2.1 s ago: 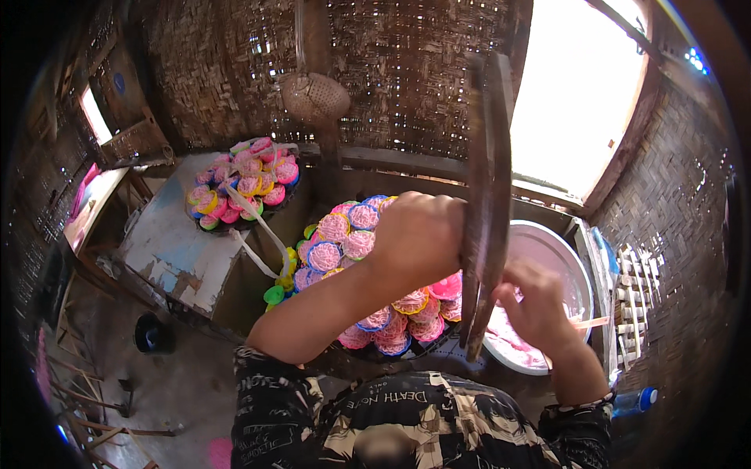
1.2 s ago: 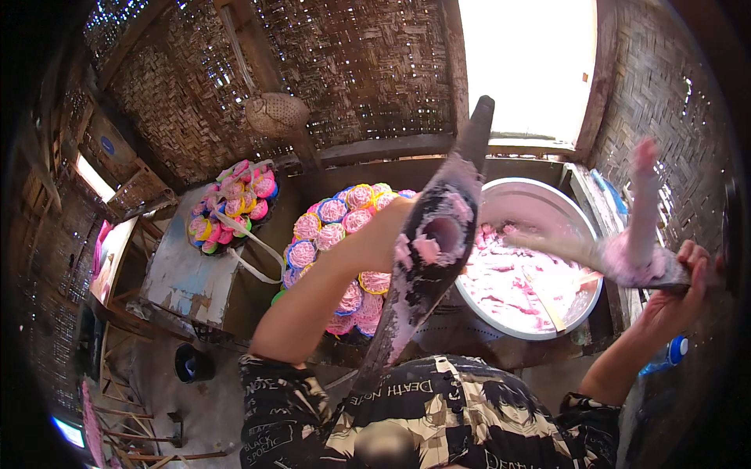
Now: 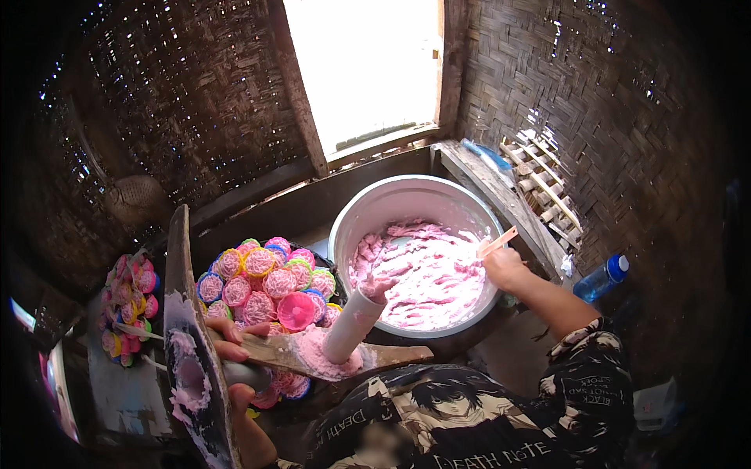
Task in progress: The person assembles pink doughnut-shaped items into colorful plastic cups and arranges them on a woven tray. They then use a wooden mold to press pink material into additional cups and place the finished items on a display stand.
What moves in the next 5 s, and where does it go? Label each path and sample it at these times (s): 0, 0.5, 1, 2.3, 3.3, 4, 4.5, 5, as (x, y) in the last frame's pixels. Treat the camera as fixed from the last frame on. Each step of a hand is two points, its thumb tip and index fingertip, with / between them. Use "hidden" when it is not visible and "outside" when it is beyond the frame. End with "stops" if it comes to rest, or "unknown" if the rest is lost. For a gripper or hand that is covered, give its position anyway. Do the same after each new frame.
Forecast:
wooden press mold with metal cylinder: (195, 373) (204, 375) (215, 388) (363, 270) (363, 262) (312, 260) (361, 263) (329, 243)
wooden press plunger: (334, 348) (337, 347) (343, 356) (401, 299) (399, 285) (377, 307) (397, 288) (377, 293)
wooden-handled spreading knife: hidden (445, 282) (468, 265) (465, 258) (485, 231) (458, 225) (461, 231) (474, 230)
left hand: (248, 400)/(237, 347) (265, 394)/(243, 348) (282, 409)/(258, 365) (376, 283)/(362, 255) (368, 269)/(350, 249) (313, 237)/(332, 226) (368, 277)/(351, 255) (342, 258)/(338, 242)
right hand: (492, 258)/(493, 261) (469, 288)/(466, 288) (480, 271)/(480, 271) (494, 256)/(481, 253) (481, 228)/(483, 211) (484, 225)/(485, 205) (478, 223)/(482, 213) (493, 224)/(492, 212)

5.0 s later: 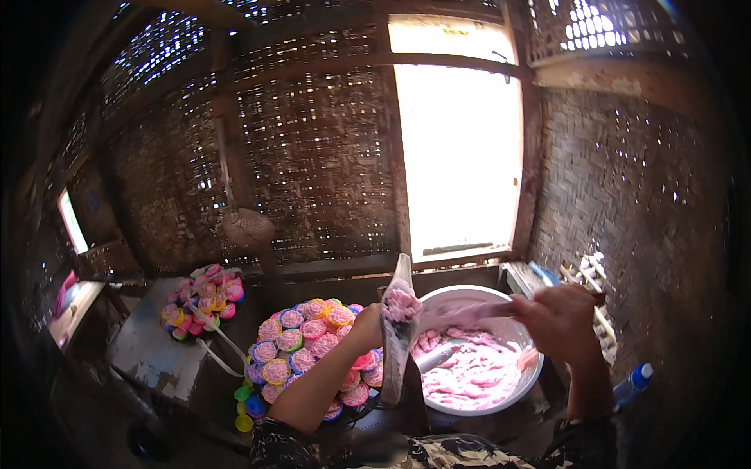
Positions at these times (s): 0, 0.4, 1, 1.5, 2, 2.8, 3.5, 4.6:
wooden press mold with metal cylinder: (399, 317) (409, 309) (413, 306) (318, 282) (352, 341) (372, 337) (357, 325) (361, 330)
wooden press plunger: (422, 363) (437, 357) (439, 364) (399, 344) (422, 325) (386, 323) (393, 287) (374, 310)
wooden-handled spreading knife: (493, 310) (480, 332) (482, 314) (491, 374) stops
left hand: (405, 329)/(406, 318) (424, 320)/(419, 312) (419, 320)/(418, 311) (355, 311)/(358, 287) (370, 362)/(371, 321) (376, 350)/(367, 325) (282, 233)/(300, 195) (278, 263)/(300, 263)
right hand: (513, 314)/(512, 305) (496, 343)/(500, 330) (494, 339)/(499, 325) (487, 365)/(471, 346) (442, 339)/(427, 289) (391, 379)/(391, 314) (470, 294)/(421, 350) (425, 325)/(432, 350)

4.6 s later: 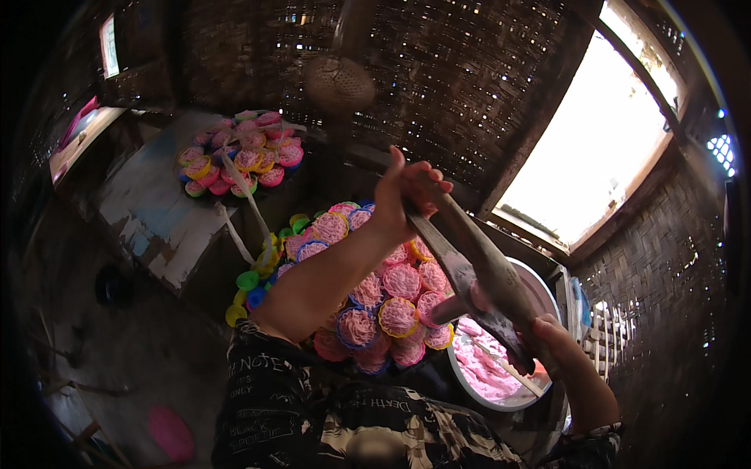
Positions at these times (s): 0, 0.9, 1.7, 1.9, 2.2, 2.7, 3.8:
wooden press mold with metal cylinder: (467, 291) (490, 311) (397, 406) hidden hidden hidden hidden
wooden press plunger: (495, 276) (533, 322) (419, 404) hidden hidden hidden hidden
left hand: (386, 148)/(422, 165) (240, 157)/(329, 137) (257, 301)/(270, 295) (378, 305)/(388, 294) (388, 289)/(401, 283) (393, 289)/(396, 283) (299, 209)/(304, 197)
right hand: (536, 321)/(515, 342) (521, 427)/(503, 372) (453, 439)/(454, 412) (429, 424)/(432, 392) (418, 408)/(428, 378) (426, 411)/(434, 386) (439, 411)/(446, 397)

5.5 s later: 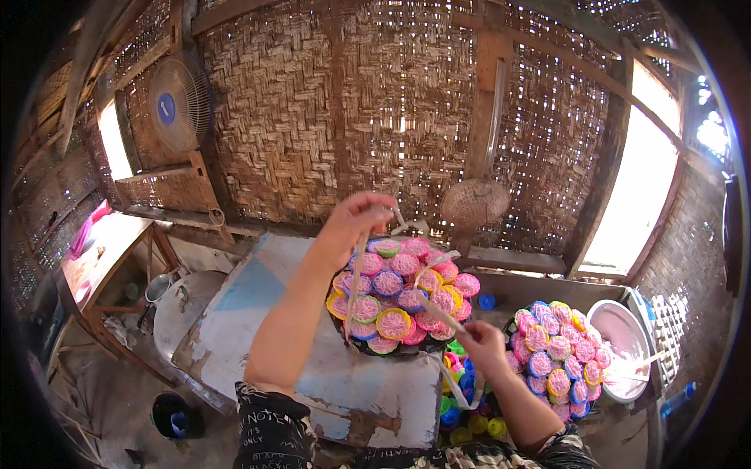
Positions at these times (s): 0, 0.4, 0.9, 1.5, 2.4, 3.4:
small tray of filled cups with carrying straps: (399, 293) (395, 291) (375, 296) (267, 321) (247, 336) (284, 345)
left hand: (385, 221)/(392, 208) (285, 116)/(290, 108) (214, 139)/(214, 132) (109, 174)/(107, 166) (209, 181)/(209, 164) (474, 384)/(475, 355)
right hand: (455, 337)/(462, 331) (518, 166)/(511, 173) (415, 116)/(418, 128) (228, 131)/(238, 147) (212, 302)/(239, 266) (632, 373)/(624, 375)

